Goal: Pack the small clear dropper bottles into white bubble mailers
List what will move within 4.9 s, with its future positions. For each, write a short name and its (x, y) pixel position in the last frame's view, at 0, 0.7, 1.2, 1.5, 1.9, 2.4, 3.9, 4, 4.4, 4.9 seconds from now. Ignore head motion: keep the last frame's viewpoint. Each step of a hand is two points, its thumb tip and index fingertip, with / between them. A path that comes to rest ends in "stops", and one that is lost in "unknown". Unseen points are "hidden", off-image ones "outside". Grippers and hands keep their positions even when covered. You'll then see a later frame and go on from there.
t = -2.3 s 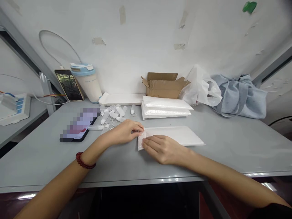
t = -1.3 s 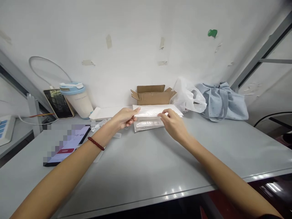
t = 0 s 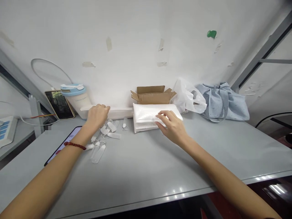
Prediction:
white bubble mailer: (112, 111) (140, 148) (142, 140) (142, 143) (148, 150) (146, 148) (149, 147) (149, 147) (152, 147) (153, 148)
small clear dropper bottle: (98, 154) (98, 154) (98, 154) (98, 154) (97, 155) (95, 156) (110, 138) (111, 137) (127, 142) hidden
small clear dropper bottle: (89, 147) (89, 147) (89, 147) (89, 147) (89, 147) (89, 147) (89, 147) (89, 147) (98, 148) (109, 149)
left hand: (105, 111)/(109, 111) (137, 145)/(139, 146) (126, 127)/(126, 120) (124, 135)/(127, 133) (130, 145)/(122, 148) (106, 152)/(96, 152) (103, 133)/(105, 129) (109, 131)/(109, 129) (126, 142)/(126, 141) (120, 147)/(119, 148)
right hand: (159, 121)/(156, 119) (152, 134)/(149, 128) (148, 153)/(143, 129) (145, 159)/(139, 132) (143, 163)/(133, 141) (140, 155)/(135, 138) (141, 151)/(139, 132) (141, 151)/(139, 132) stops

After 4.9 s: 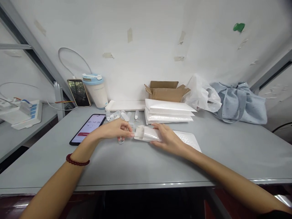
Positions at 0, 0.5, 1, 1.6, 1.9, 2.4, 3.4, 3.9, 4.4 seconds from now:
small clear dropper bottle: (122, 136) (141, 133) hidden hidden hidden hidden hidden hidden hidden
small clear dropper bottle: hidden hidden (120, 129) (130, 134) (130, 116) (132, 127) (139, 135) hidden hidden
left hand: (136, 134)/(133, 136) (140, 134)/(143, 138) (142, 136)/(143, 142) (130, 136)/(132, 135) (135, 119)/(133, 120) (135, 129)/(135, 129) (140, 136)/(143, 135) (147, 143)/(153, 143) (138, 122)/(137, 126)

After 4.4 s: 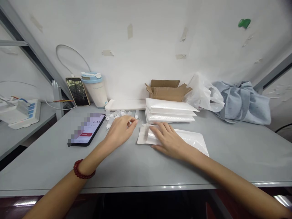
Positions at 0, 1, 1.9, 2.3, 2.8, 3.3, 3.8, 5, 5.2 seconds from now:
white bubble mailer: (173, 139) (177, 140) (179, 139) (178, 140) (179, 139) (182, 136) (174, 132) (173, 129) (172, 127)
left hand: (138, 122)/(137, 126) (145, 139)/(141, 146) (152, 141)/(150, 143) (151, 144)/(150, 140) (147, 144)/(151, 142) (148, 139)/(152, 142) (155, 130)/(151, 142) (120, 106)/(120, 110) (120, 106)/(120, 110)
right hand: (153, 146)/(148, 130) (148, 156)/(146, 137) (152, 153)/(149, 136) (155, 162)/(148, 133) (158, 151)/(146, 146) (162, 139)/(151, 135) (156, 139)/(153, 131) (158, 141)/(150, 141) (157, 142)/(149, 141)

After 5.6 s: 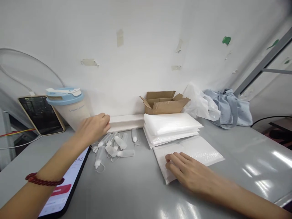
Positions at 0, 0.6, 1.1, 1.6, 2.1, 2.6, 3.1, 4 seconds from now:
white bubble mailer: (188, 155) (190, 155) (218, 163) stops
white bubble mailer: (123, 121) (121, 110) (186, 141) (172, 144) (171, 176) (180, 177) (182, 171) (179, 170)
left hand: (108, 122)/(106, 126) (95, 115)/(92, 117) (152, 172)/(153, 177) (123, 160)/(124, 153) (140, 175)/(137, 187) (145, 176)/(138, 193) (127, 166)/(131, 162) (123, 161)/(126, 160)
right hand: (174, 169)/(170, 172) (168, 171)/(169, 172) (184, 195)/(169, 189) (181, 170)/(173, 173) (172, 195)/(159, 176) (173, 191)/(156, 172) (172, 179)/(157, 169) (173, 186)/(157, 177)

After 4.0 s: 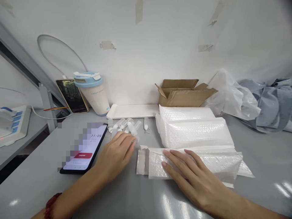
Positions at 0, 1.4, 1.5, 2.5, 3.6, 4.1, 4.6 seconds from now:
white bubble mailer: (190, 165) (191, 161) (191, 161) (191, 160) (189, 167) (191, 161) (191, 158)
small clear dropper bottle: (136, 141) (143, 148) hidden hidden hidden hidden hidden
small clear dropper bottle: (121, 135) (121, 135) (121, 135) (126, 144) hidden hidden hidden
small clear dropper bottle: (113, 137) (113, 137) (113, 137) (113, 137) (113, 137) (117, 138) (121, 139)
left hand: (133, 144)/(136, 144) (142, 153)/(146, 152) (139, 156)/(150, 155) (126, 149)/(126, 142) (148, 173)/(156, 178) (123, 141)/(125, 140) (121, 146)/(118, 148)
right hand: (181, 178)/(165, 165) (183, 167)/(171, 151) (183, 167)/(171, 151) (182, 166)/(171, 150) (181, 175)/(167, 158) (186, 169)/(175, 151) (185, 166)/(176, 149)

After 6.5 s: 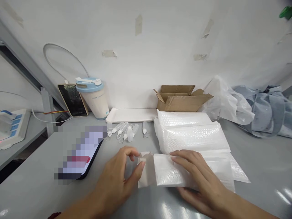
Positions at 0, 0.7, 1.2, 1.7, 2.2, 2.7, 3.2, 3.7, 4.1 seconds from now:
white bubble mailer: (187, 172) (188, 179) (194, 179) (194, 178) (195, 179) (198, 176) (198, 161) (196, 120) (200, 119)
left hand: (139, 163)/(137, 157) (144, 162)/(137, 179) (149, 179)/(156, 174) (153, 186)/(161, 167) (152, 187)/(158, 159) (159, 214)/(163, 164) (160, 168)/(164, 172) (181, 119)/(180, 127) (151, 114)/(149, 115)
right hand: (182, 179)/(171, 161) (169, 206)/(156, 178) (170, 208)/(156, 177) (168, 208)/(157, 174) (171, 195)/(154, 182) (167, 202)/(155, 186) (205, 208)/(187, 189) (201, 156)/(186, 149) (191, 157)/(183, 149)

